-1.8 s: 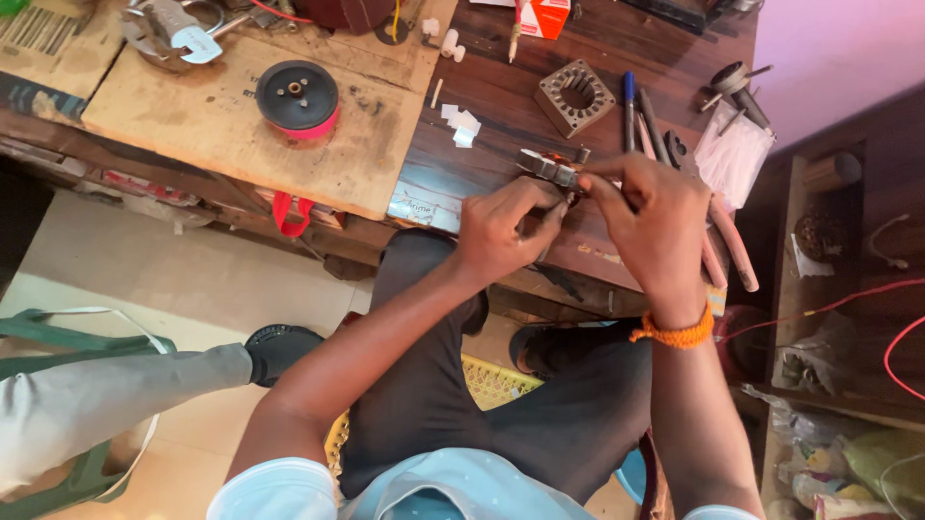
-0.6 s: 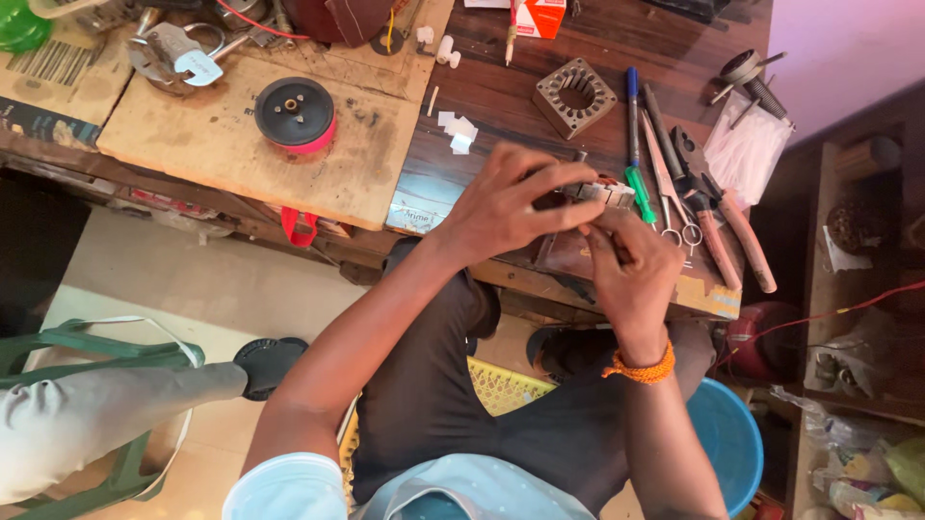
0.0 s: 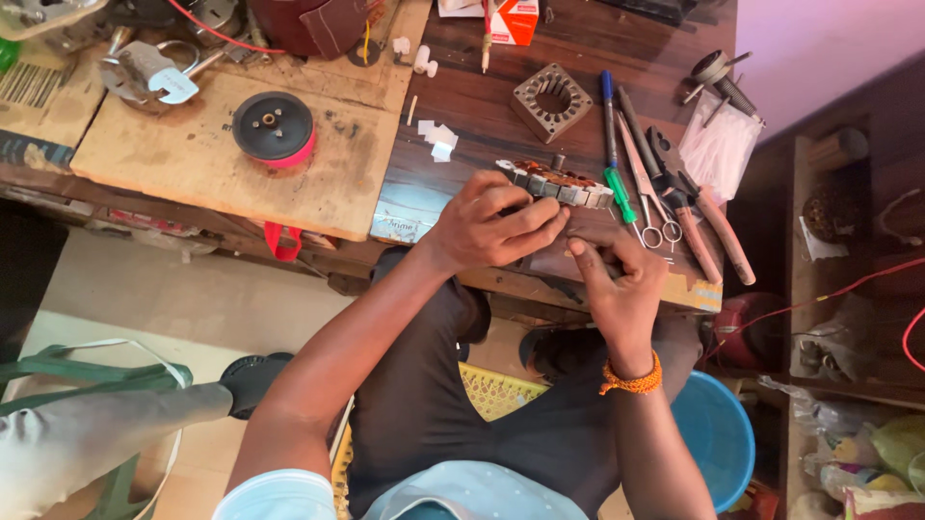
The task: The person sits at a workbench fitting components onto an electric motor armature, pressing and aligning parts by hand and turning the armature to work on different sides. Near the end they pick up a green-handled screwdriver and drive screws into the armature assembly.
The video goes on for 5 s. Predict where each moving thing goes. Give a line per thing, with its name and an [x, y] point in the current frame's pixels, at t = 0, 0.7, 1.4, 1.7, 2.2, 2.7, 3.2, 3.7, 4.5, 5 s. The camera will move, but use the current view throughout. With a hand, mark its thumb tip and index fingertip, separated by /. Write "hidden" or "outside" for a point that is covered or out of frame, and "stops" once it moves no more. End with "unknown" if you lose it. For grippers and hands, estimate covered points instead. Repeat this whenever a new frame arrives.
left hand: [544, 217]/[563, 215] [536, 221]/[541, 220] [527, 209]/[516, 210] [537, 207]/[534, 204] [562, 219]/[579, 175] [566, 219]/[579, 183] [565, 226]/[578, 185] [549, 213]/[535, 217] [547, 205]/[535, 208] [565, 217]/[571, 167]
right hand: [573, 243]/[583, 240] [549, 265]/[553, 249] [561, 168]/[569, 162] [586, 149]/[595, 146] [598, 217]/[600, 212] [607, 195]/[604, 195] [577, 236]/[580, 229] [596, 247]/[600, 235] [590, 155]/[593, 151] [617, 195]/[619, 190]

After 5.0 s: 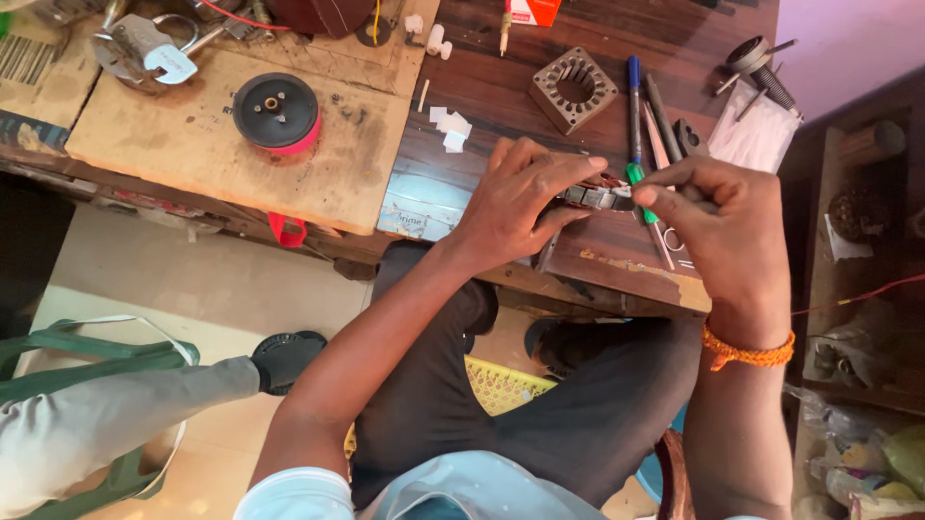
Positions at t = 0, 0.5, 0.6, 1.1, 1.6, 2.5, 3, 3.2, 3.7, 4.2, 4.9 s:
round motor armature with copper windings and shaft: [580, 191] [577, 183] [575, 180] [574, 180] [573, 185] [574, 180] [576, 179] [575, 178] [581, 188] [544, 192] [563, 188]
left hand: [583, 214]/[593, 164] [575, 230]/[592, 211] [569, 226]/[584, 214] [556, 205]/[539, 208] [589, 215]/[600, 189] [580, 218]/[572, 214] [563, 203]/[543, 207] [566, 203]/[550, 204] [585, 213]/[594, 171] [516, 216]/[553, 216] [547, 225]/[567, 223]
right hand: [640, 193]/[642, 188] [591, 239]/[597, 231] [593, 249]/[600, 242] [591, 164]/[602, 158] [638, 185]/[642, 180] [612, 262]/[615, 250] [591, 148]/[603, 146] [606, 141]/[614, 138] [624, 209]/[629, 201] [553, 259]/[547, 242] [553, 273]/[561, 263]

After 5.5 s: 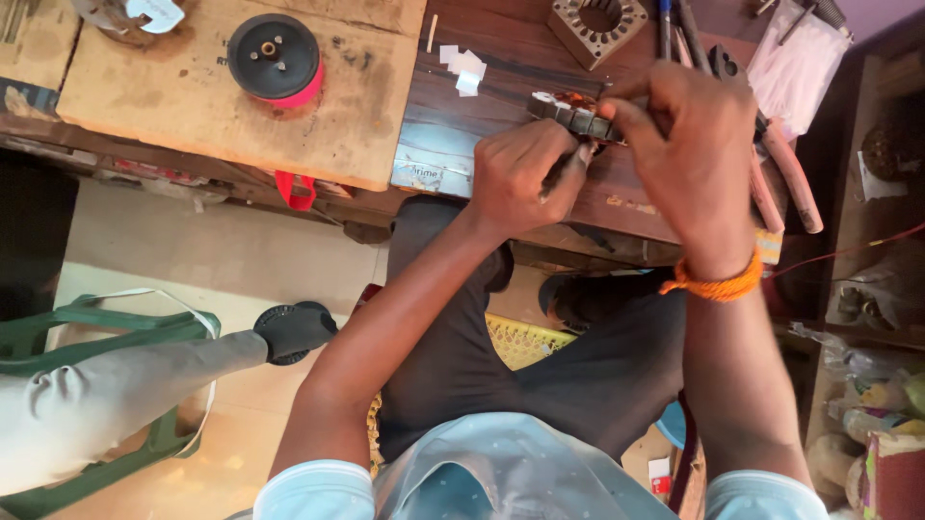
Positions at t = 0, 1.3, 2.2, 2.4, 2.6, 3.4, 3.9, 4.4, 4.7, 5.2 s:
round motor armature with copper windings and shaft: [590, 121] [602, 120] [540, 114] [512, 99] [511, 96] [589, 119] [591, 114] [581, 115] [576, 116] [529, 112]
left hand: [582, 149]/[562, 156] [594, 163]/[585, 161] [517, 121]/[506, 115] [519, 102]/[512, 91] [538, 88]/[533, 71] [579, 146]/[592, 112] [583, 156]/[595, 146] [562, 134]/[548, 140] [563, 145]/[551, 144] [523, 111]/[517, 86]
right hand: [614, 104]/[625, 103] [639, 209]/[643, 197] [601, 101]/[605, 88] [593, 109]/[592, 96] [558, 150]/[559, 124] [594, 177]/[597, 160] [607, 190]/[609, 177] [591, 91]/[605, 87] [602, 94]/[610, 74] [567, 124]/[566, 109]

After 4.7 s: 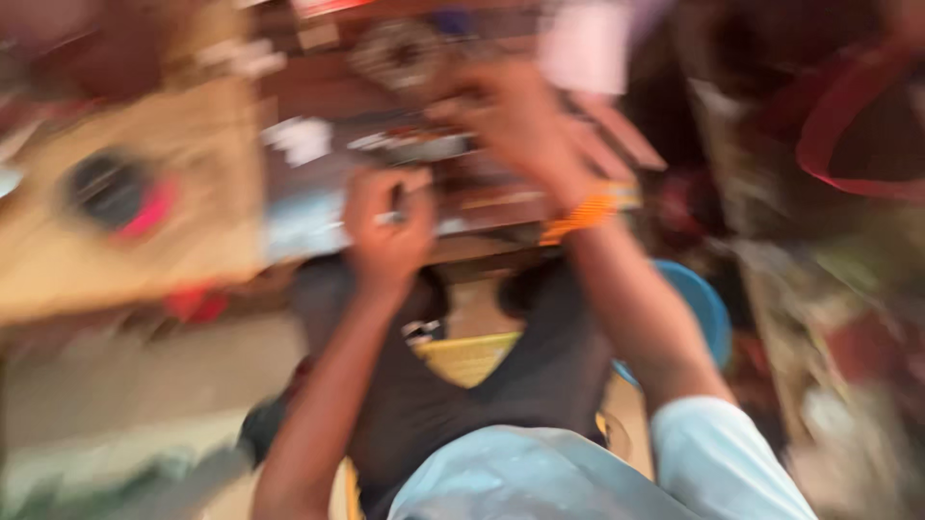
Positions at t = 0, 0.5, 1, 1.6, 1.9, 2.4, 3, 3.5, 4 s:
round motor armature with copper windings and shaft: [419, 146] [377, 157] [365, 140] [406, 148] [418, 139] [422, 136] [432, 139] [421, 135] [424, 132]
left hand: [420, 174]/[409, 178] [380, 156]/[362, 137] [359, 148]/[366, 121] [403, 202]/[404, 188] [414, 163]/[399, 173] [418, 158]/[408, 164] [449, 153]/[434, 119] [435, 159]/[420, 171] [420, 156]/[401, 169]
right hand: [437, 119]/[437, 100] [407, 158]/[405, 144] [405, 200]/[387, 169] [491, 245]/[463, 232] [438, 122]/[446, 120] [438, 83]/[440, 79] [475, 152]/[480, 147] [480, 193]/[484, 183] [430, 87]/[434, 79]

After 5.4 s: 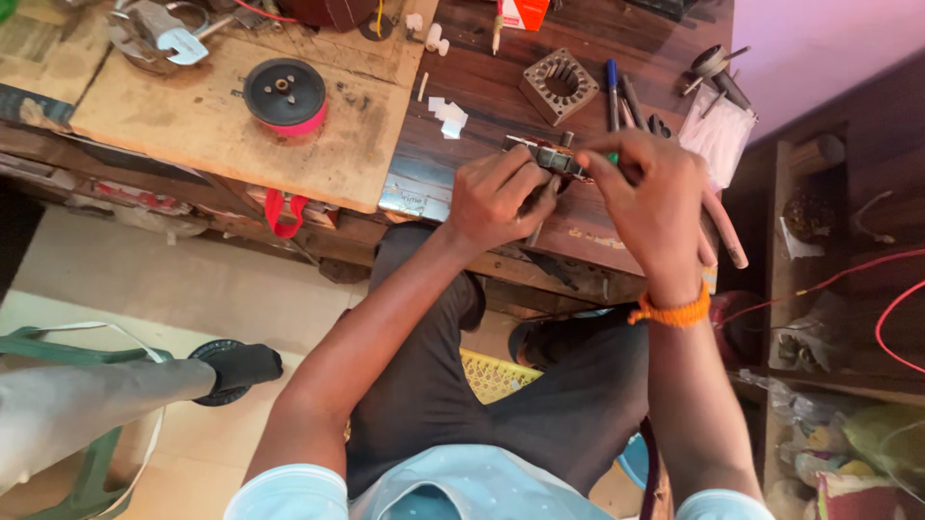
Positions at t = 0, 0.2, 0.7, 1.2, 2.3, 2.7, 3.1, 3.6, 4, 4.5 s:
left hand: [552, 181]/[534, 183] [548, 177]/[530, 180] [571, 190]/[582, 147] [559, 200]/[573, 187] [573, 187]/[583, 150] [558, 204]/[571, 188] [548, 181]/[532, 186] [548, 181]/[532, 187] [569, 193]/[585, 155] [566, 191]/[586, 155]
right hand: [586, 159]/[594, 151] [571, 131]/[579, 125] [611, 175]/[615, 167] [572, 221]/[579, 213] [618, 177]/[624, 175] [572, 225]/[580, 217] [598, 174]/[608, 164] [596, 136]/[601, 132] [622, 162]/[624, 161] [595, 201]/[595, 189]

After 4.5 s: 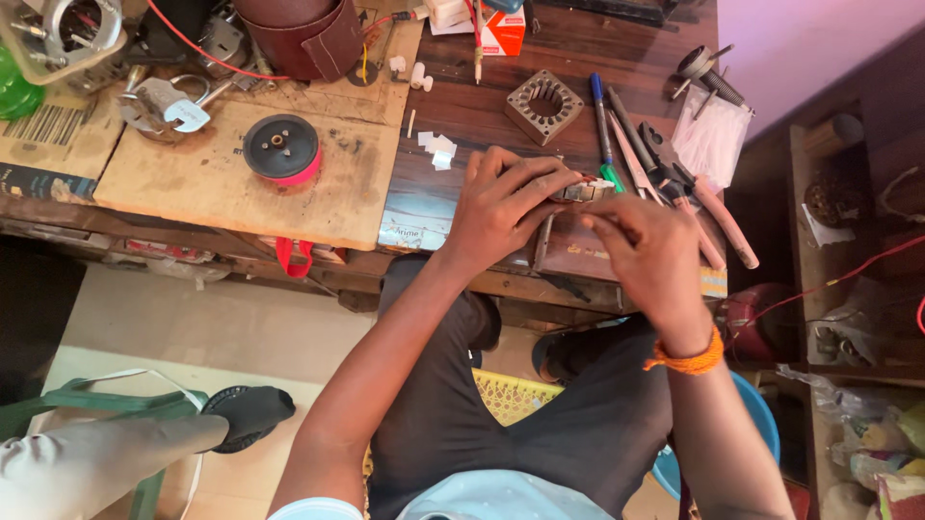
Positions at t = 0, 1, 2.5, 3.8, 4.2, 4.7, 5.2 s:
left hand: [561, 209]/[575, 173] [535, 201]/[521, 206] [554, 217]/[560, 208] [566, 211]/[568, 177] [561, 208]/[565, 177] [558, 232]/[562, 217] [549, 209]/[556, 198]
right hand: [591, 217]/[590, 205] [555, 163]/[568, 157] [583, 241]/[585, 227] [602, 162]/[607, 161] [586, 220]/[593, 212] [582, 255]/[583, 241] [580, 208]/[584, 199]

